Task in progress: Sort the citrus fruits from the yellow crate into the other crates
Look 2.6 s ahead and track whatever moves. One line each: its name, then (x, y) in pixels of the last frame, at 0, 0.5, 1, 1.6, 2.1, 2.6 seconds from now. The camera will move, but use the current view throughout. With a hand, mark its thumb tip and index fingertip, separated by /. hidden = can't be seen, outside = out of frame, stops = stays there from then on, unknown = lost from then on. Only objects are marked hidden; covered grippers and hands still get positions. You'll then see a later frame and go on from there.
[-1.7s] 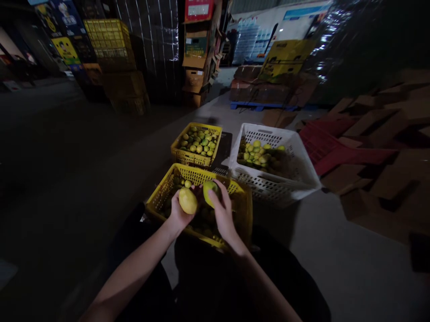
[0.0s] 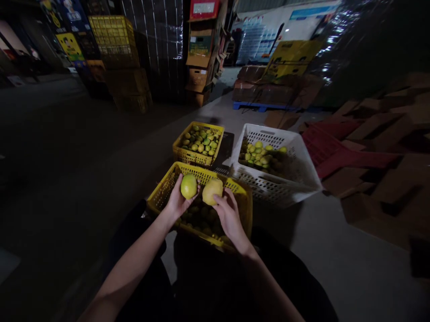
yellow citrus fruit: (212, 191) (220, 199) (226, 201) (223, 194) (222, 193) (219, 193)
green-yellow citrus fruit: (189, 186) (194, 189) (192, 193) (199, 187) stops
left hand: (184, 174)/(195, 177) (192, 179)/(196, 180) (191, 183)/(197, 175) (194, 177)/(198, 170) stops
right hand: (214, 195)/(218, 191) (223, 188)/(223, 189) (230, 188)/(222, 184) (232, 184)/(230, 181) (229, 184)/(229, 181) (227, 184)/(227, 183)

